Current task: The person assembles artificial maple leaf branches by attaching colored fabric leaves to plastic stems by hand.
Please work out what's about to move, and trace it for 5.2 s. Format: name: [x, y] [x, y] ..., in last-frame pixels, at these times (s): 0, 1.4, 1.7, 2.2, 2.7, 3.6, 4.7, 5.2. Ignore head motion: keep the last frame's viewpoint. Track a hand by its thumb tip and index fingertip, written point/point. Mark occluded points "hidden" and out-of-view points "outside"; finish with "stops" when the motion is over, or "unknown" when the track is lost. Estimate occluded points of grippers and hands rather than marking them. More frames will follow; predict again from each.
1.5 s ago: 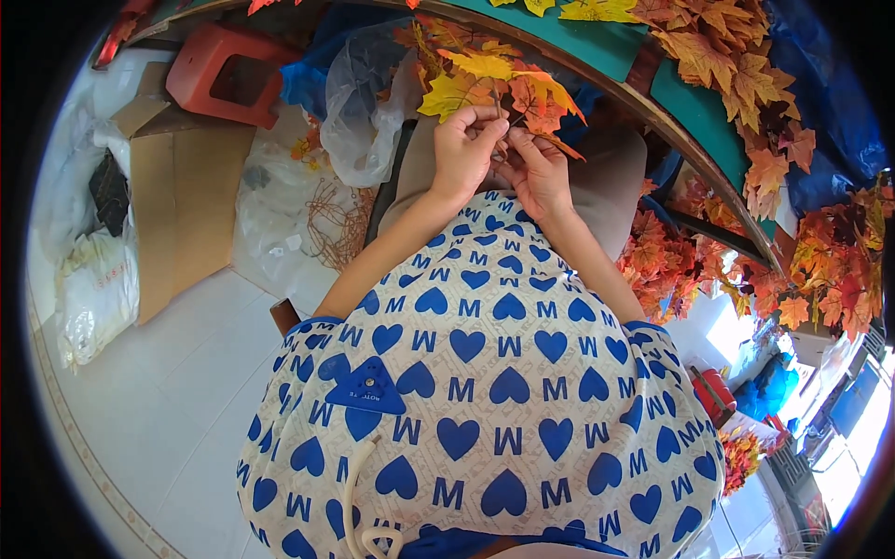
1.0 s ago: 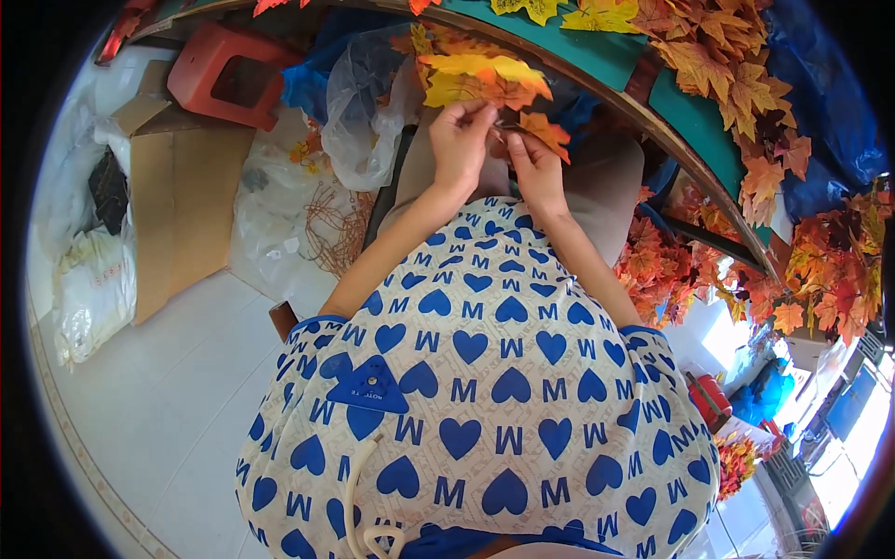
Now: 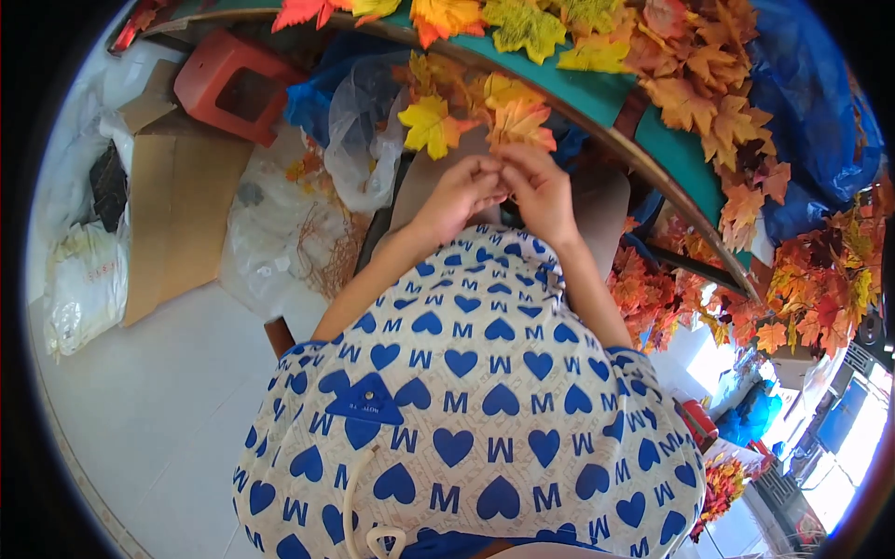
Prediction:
purple and red leaf sprig: hidden outside outside outside outside outside outside [666, 10]
left hand: [494, 173]/[501, 167] [500, 190]/[508, 191] [494, 182]/[501, 185] [503, 156]/[509, 165] [500, 166]/[506, 172] [494, 166]/[499, 173] [491, 158]/[501, 152] [497, 158]/[503, 151]
right hand: [509, 170]/[504, 154] outside outside outside outside outside [750, 4]/outside [689, 39]/[698, 51]

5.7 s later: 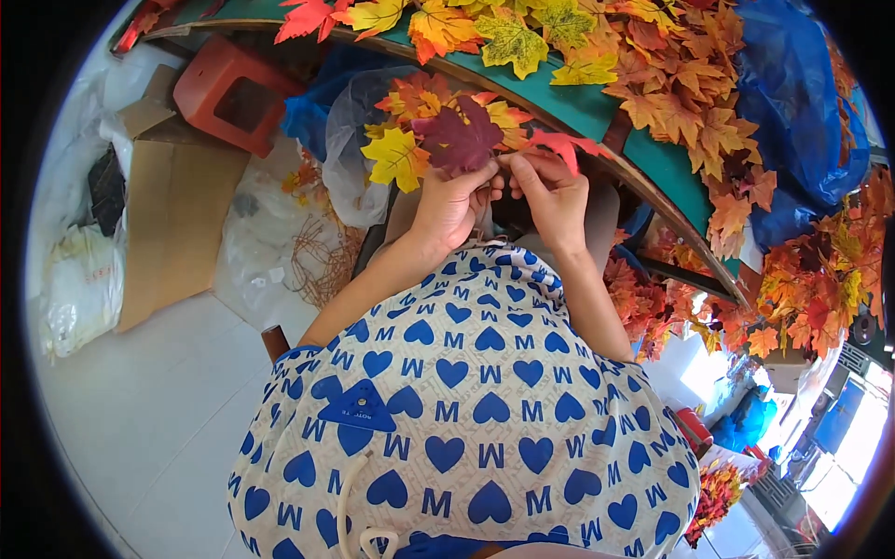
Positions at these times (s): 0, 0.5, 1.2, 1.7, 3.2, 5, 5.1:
artificial maple branch with mixed leaves: [431, 123] [436, 131] [430, 129] [449, 132] [462, 129] [448, 114] [447, 115]
purple and red leaf sprig: [503, 143] [519, 136] [512, 137] [495, 156] [479, 153] hidden hidden
left hand: [494, 162]/[494, 152] [507, 171]/[500, 135] [501, 173]/[493, 141] [480, 183]/[480, 170] [460, 176]/[463, 163] [461, 156]/[466, 149] [464, 155]/[470, 148]
right hand: [517, 159]/[507, 155] [528, 158]/[525, 158] [519, 160]/[518, 157] [494, 171]/[492, 175] [639, 93]/[651, 79] [698, 69]/[692, 60] [682, 77]/[673, 68]

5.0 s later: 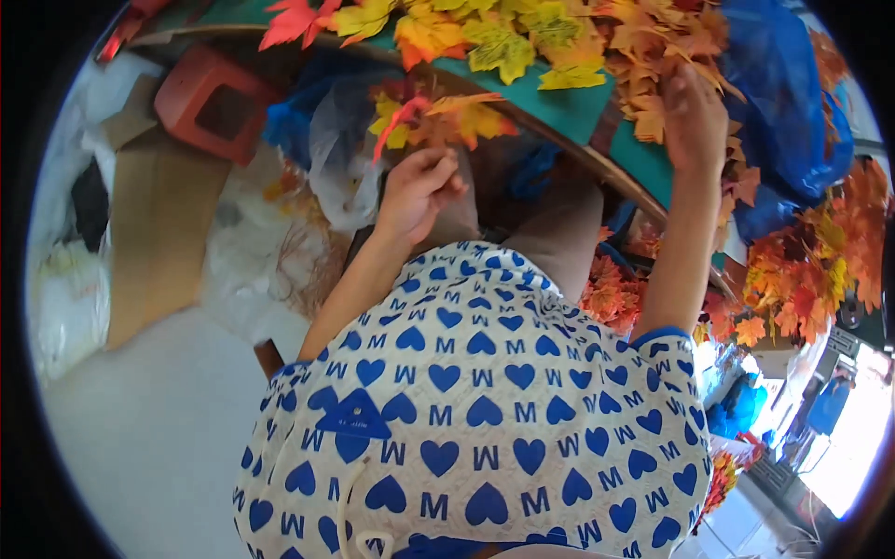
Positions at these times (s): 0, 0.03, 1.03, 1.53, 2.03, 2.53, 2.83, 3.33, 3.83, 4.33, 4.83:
orange leaf sprig: [674, 77] [659, 76] [511, 136] [498, 128] [494, 132] [494, 136] [497, 146] [510, 145] [507, 144] [498, 148] [487, 149]
left hand: [445, 162]/[450, 155] [449, 161]/[454, 154] [453, 169]/[458, 162] [463, 170]/[467, 161] [464, 172]/[465, 164] [458, 170]/[462, 160] [467, 172]/[470, 166] [471, 178]/[474, 170] [470, 177]/[471, 171] [463, 175]/[464, 166] [462, 174]/[458, 165]
right hand: [682, 69]/[676, 60] [665, 77]/[657, 68] [498, 149]/[496, 147] [489, 148]/[473, 165] [488, 152]/[473, 165] [485, 161]/[477, 166] [487, 171]/[477, 173] [495, 168]/[484, 172] [494, 167]/[484, 172] [484, 171]/[479, 172] [472, 182]/[468, 178]

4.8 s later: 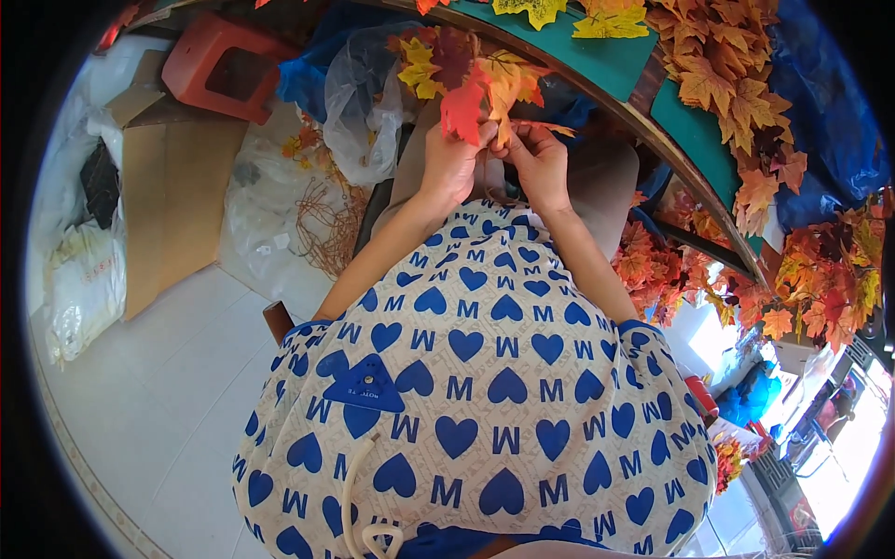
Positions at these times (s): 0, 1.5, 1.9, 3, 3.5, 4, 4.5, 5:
yellow-green leaf sprig: [611, 21] [611, 21] [581, 10] [601, 53] [601, 84] [549, 92] stops
left hand: [494, 123]/[491, 113] [481, 173]/[488, 168] [478, 160]/[485, 155] [482, 134]/[494, 123] [498, 133]/[502, 113] [510, 138]/[508, 106] stops
right hand: [505, 132]/[501, 128] [632, 33]/[629, 12] [578, 27]/[585, 16] [648, 80]/[643, 66] [571, 118]/[569, 116] [535, 123]/[526, 122] [530, 126]/[523, 125] [527, 126]/[522, 126]

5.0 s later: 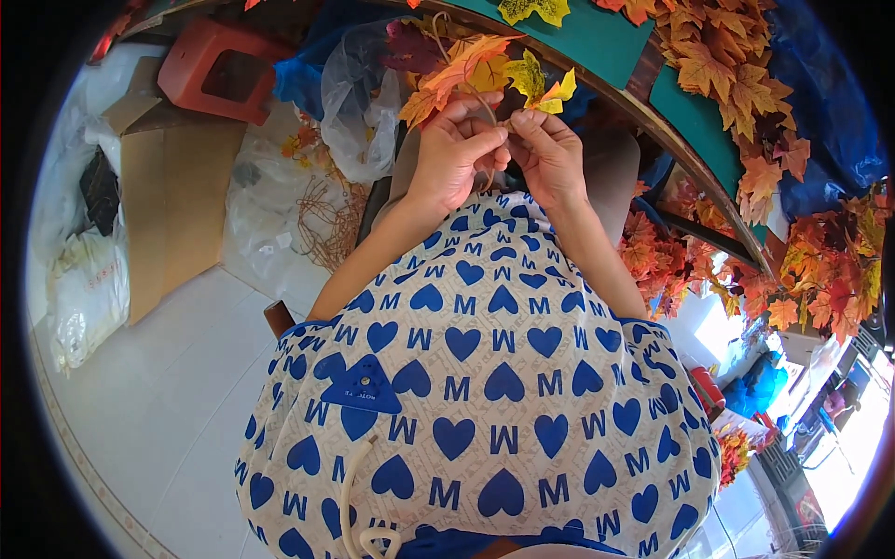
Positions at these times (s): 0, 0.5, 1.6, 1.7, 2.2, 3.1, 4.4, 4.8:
artificial maple branch with mixed leaves: [450, 70] [451, 72] [461, 80] [462, 80] [420, 51] [428, 57] [484, 74] [503, 87]
yellow-green leaf sprig: [540, 82] [542, 81] [545, 92] [543, 101] [452, 39] hidden hidden hidden
left hand: [501, 130]/[500, 99] [498, 128]/[494, 94] [505, 137]/[504, 105] [498, 135]/[497, 114] [433, 76]/[431, 62] [445, 92]/[448, 83] [495, 150]/[504, 142] [483, 161]/[490, 153]
right hand: [524, 115]/[519, 116] [511, 124]/[515, 118] [512, 131]/[518, 127] [505, 132]/[511, 126] [500, 137]/[496, 127] [527, 129]/[529, 111] outside outside

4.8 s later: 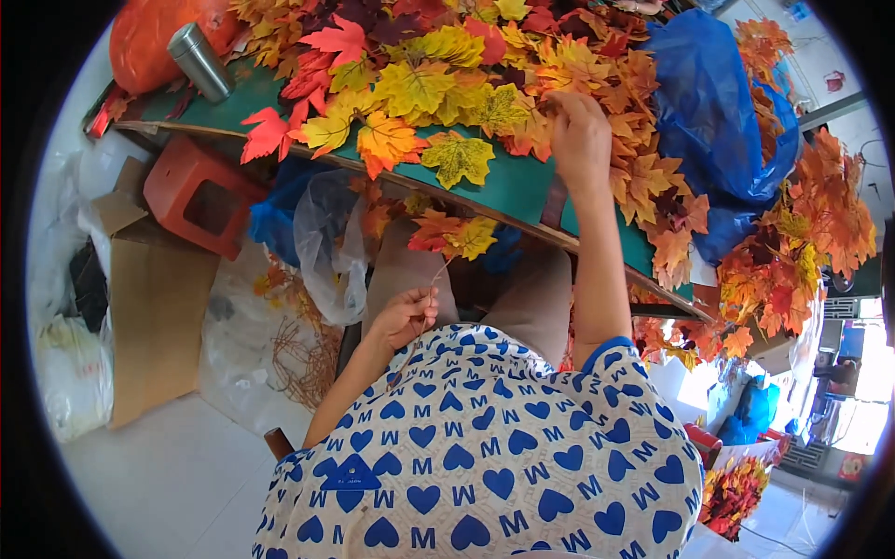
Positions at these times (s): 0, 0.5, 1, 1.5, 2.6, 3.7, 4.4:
artificial maple branch with mixed leaves: [441, 231] [448, 232] [425, 216] [410, 218] [427, 221] [457, 252] [457, 254]
pink-orange speckled leaf sprig: [538, 123] [553, 87] [564, 220] [467, 243] [453, 247] [459, 280] [456, 280]
pale orange leaf sprig: hidden hidden hidden [677, 242] [677, 242] [674, 232] [714, 198]
left hand: [430, 298]/[436, 290] [436, 295]/[441, 288] [450, 271]/[453, 255] [456, 274]/[453, 259] [437, 267]/[437, 265] [427, 277]/[435, 276] [424, 279]/[432, 279]
right hand: [555, 109]/[546, 91] [586, 98]/[578, 84] [536, 203]/[534, 193] [471, 264]/[471, 251] [471, 279]/[467, 274] [673, 227]/[682, 224] [692, 213]/[706, 206]

